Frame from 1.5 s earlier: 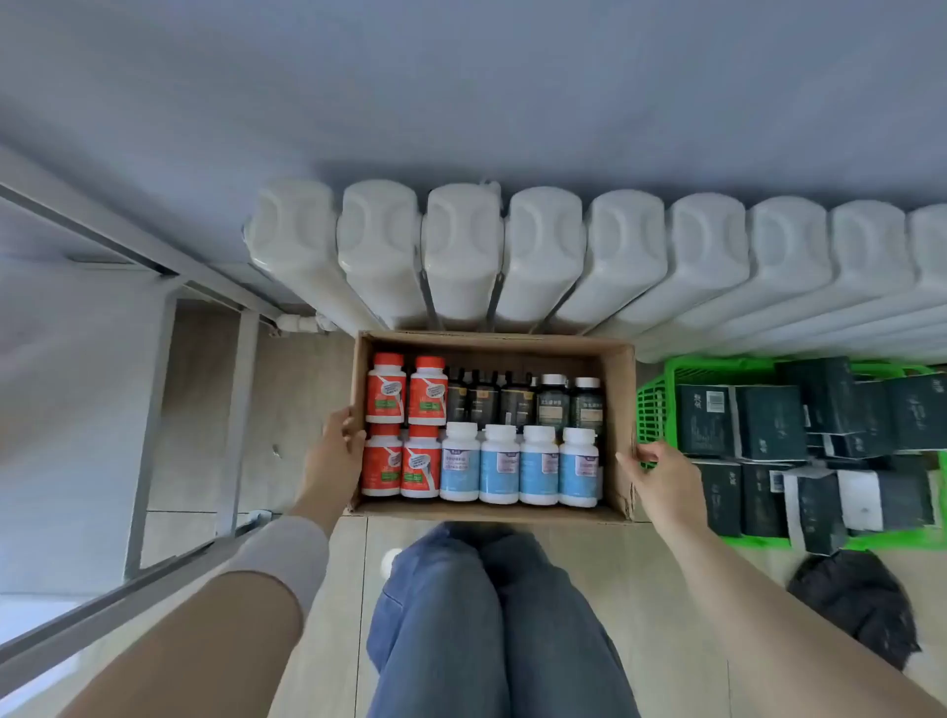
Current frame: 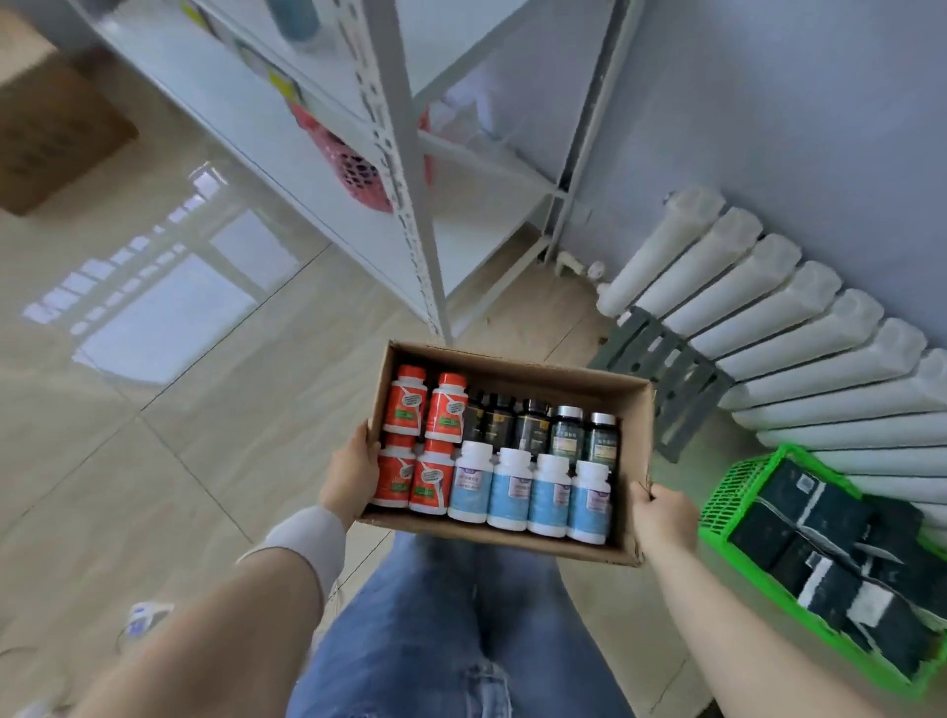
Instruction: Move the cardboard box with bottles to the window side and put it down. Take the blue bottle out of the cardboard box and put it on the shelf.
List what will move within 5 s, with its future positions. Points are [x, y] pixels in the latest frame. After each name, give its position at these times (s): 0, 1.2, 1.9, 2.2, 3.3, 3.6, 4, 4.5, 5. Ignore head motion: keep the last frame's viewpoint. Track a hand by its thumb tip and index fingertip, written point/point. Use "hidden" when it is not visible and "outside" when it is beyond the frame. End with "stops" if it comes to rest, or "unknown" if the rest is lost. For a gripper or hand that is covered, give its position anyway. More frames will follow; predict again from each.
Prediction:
open cardboard box of bottles: [506, 452] outside outside outside outside outside outside stops
blue-label bottle with white cap: [550, 497] [550, 497] [550, 497] [550, 497] [550, 497] [550, 497] [550, 497] outside outside
blue-label bottle with white cap: [590, 503] [590, 503] [590, 503] [590, 503] [590, 503] [590, 503] [590, 503] outside outside
left hand: [379, 432]/[386, 429] outside outside outside outside outside outside outside outside
right hand: [637, 485]/[634, 508] [51, 146]/[82, 163] outside outside outside outside outside outside outside

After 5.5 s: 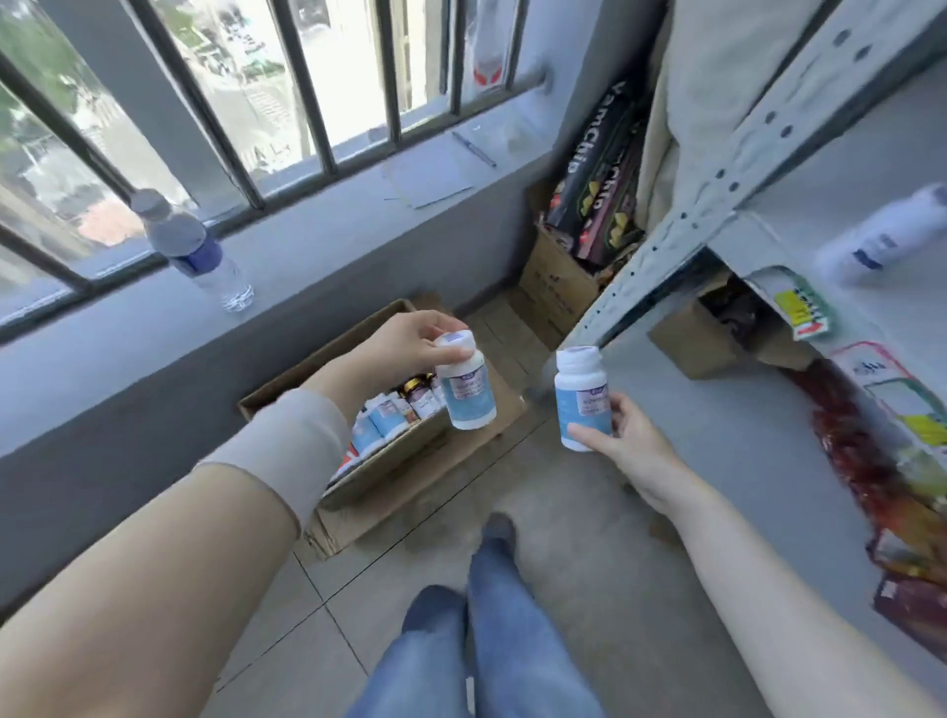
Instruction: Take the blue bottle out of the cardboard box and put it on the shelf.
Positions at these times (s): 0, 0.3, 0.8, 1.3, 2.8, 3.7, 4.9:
blue-label bottle with white cap: [466, 383] [703, 482] outside hidden outside outside outside
blue-label bottle with white cap: [583, 400] [842, 589] hidden hidden outside outside outside
left hand: [473, 348]/[470, 337] [757, 451]/[732, 405] unknown
right hand: [564, 431]/[582, 400] [800, 613]/[822, 568] unknown

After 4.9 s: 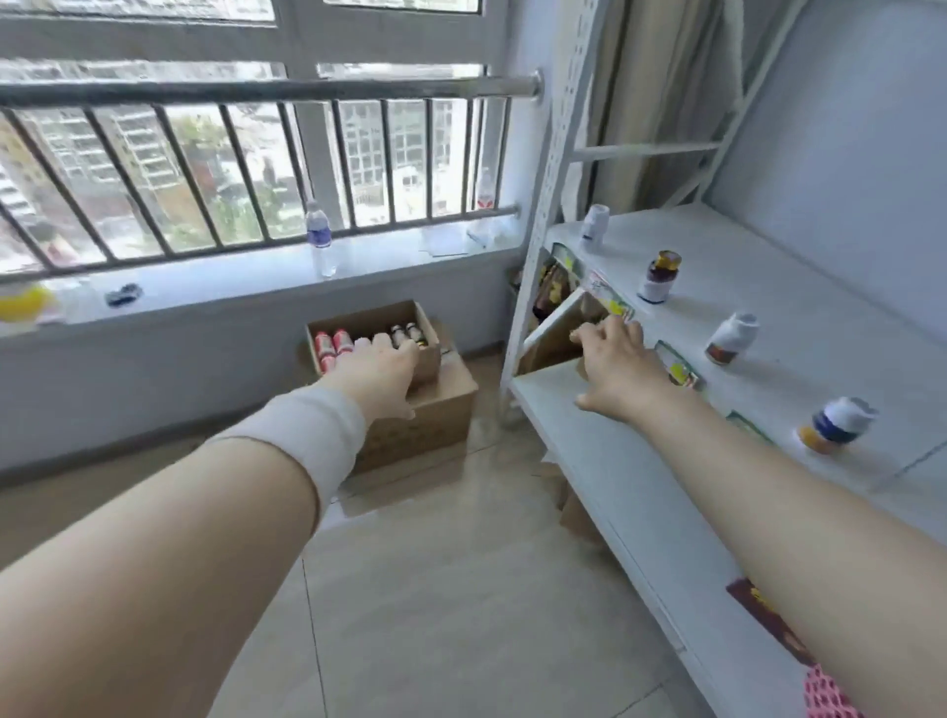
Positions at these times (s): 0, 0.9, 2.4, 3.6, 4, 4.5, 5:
blue-label bottle with white cap: hidden [339, 299] [373, 330] [647, 510] outside outside outside
blue-label bottle with white cap: hidden [352, 294] [397, 329] [702, 634] outside hidden outside
left hand: [414, 412]/[402, 354] [324, 322]/[313, 306] [375, 326]/[372, 324] [703, 506]/[682, 522] outside outside outside
right hand: [573, 398]/[579, 337] [371, 309]/[374, 287] [389, 332]/[400, 333] [671, 627]/[702, 628] outside outside outside

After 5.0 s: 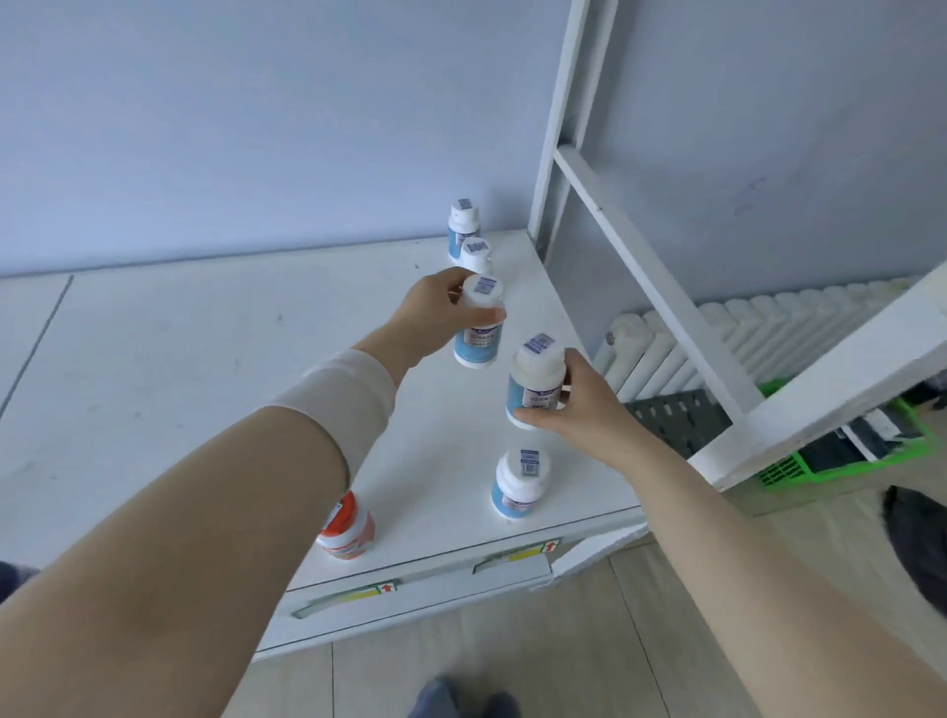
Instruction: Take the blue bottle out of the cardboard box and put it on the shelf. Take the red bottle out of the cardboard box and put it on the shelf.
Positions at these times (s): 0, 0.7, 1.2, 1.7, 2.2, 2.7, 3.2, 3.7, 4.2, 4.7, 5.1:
blue-label bottle with white cap: [536, 382] [498, 392] stops
left hand: [503, 312]/[492, 287] [509, 332]/[495, 306] [401, 333]/[386, 274] outside unknown
right hand: [512, 410]/[534, 366] [480, 429]/[494, 380] [525, 365]/[531, 296] [2, 592]/outside unknown

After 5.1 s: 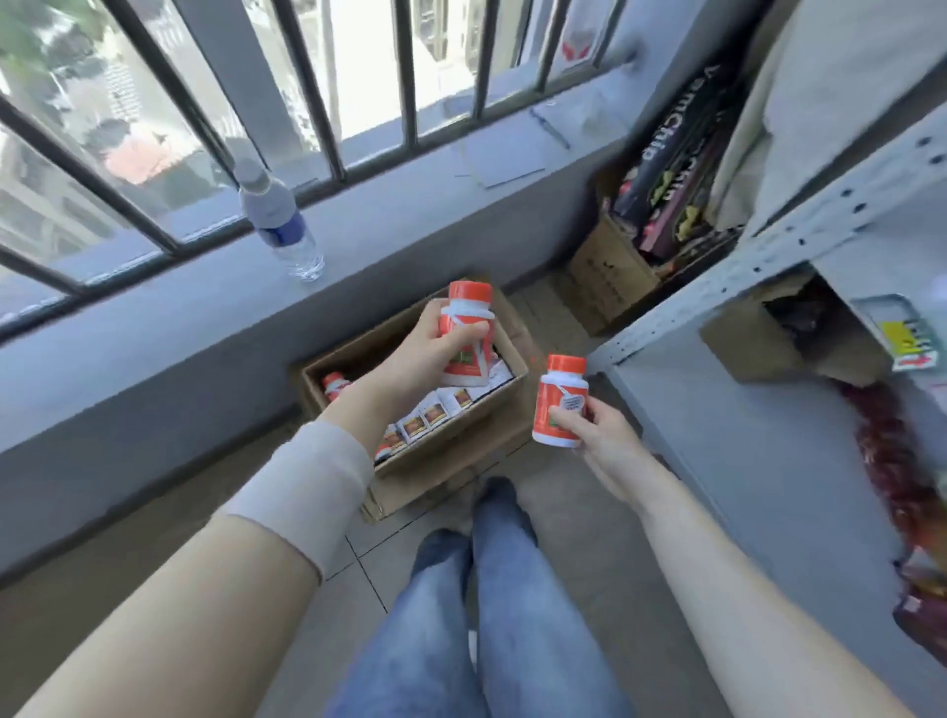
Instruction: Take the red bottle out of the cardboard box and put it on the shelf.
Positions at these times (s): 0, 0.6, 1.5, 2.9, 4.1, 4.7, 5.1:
red bottle with red cap: [466, 333] outside hidden outside outside stops
red bottle with red cap: [561, 401] outside hidden outside outside stops
left hand: [493, 327]/[479, 309] outside unknown
right hand: [547, 415]/[544, 402] outside unknown

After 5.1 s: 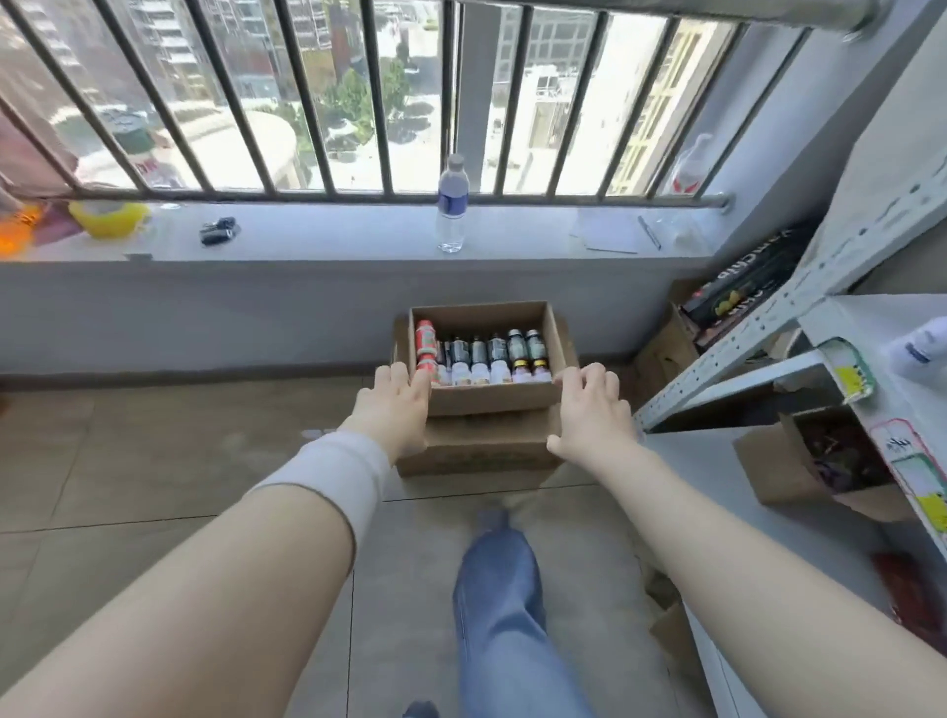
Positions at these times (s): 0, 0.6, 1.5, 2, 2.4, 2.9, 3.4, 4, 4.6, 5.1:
red bottle with red cap: [425, 338] [425, 338] [440, 331] [483, 279] [613, 305] outside hidden hidden hidden hidden
red bottle with red cap: [426, 367] [426, 367] [439, 367] [517, 318] [643, 386] outside hidden hidden hidden hidden
left hand: [429, 431]/[420, 376] [443, 348]/[422, 328] [441, 339]/[428, 325] [490, 282]/[480, 283] [635, 298]/[631, 314] outside unknown
right hand: [549, 432]/[564, 378] [492, 347]/[497, 324] [422, 377]/[437, 383] [503, 330]/[514, 335] [612, 393]/[632, 396] outside unknown

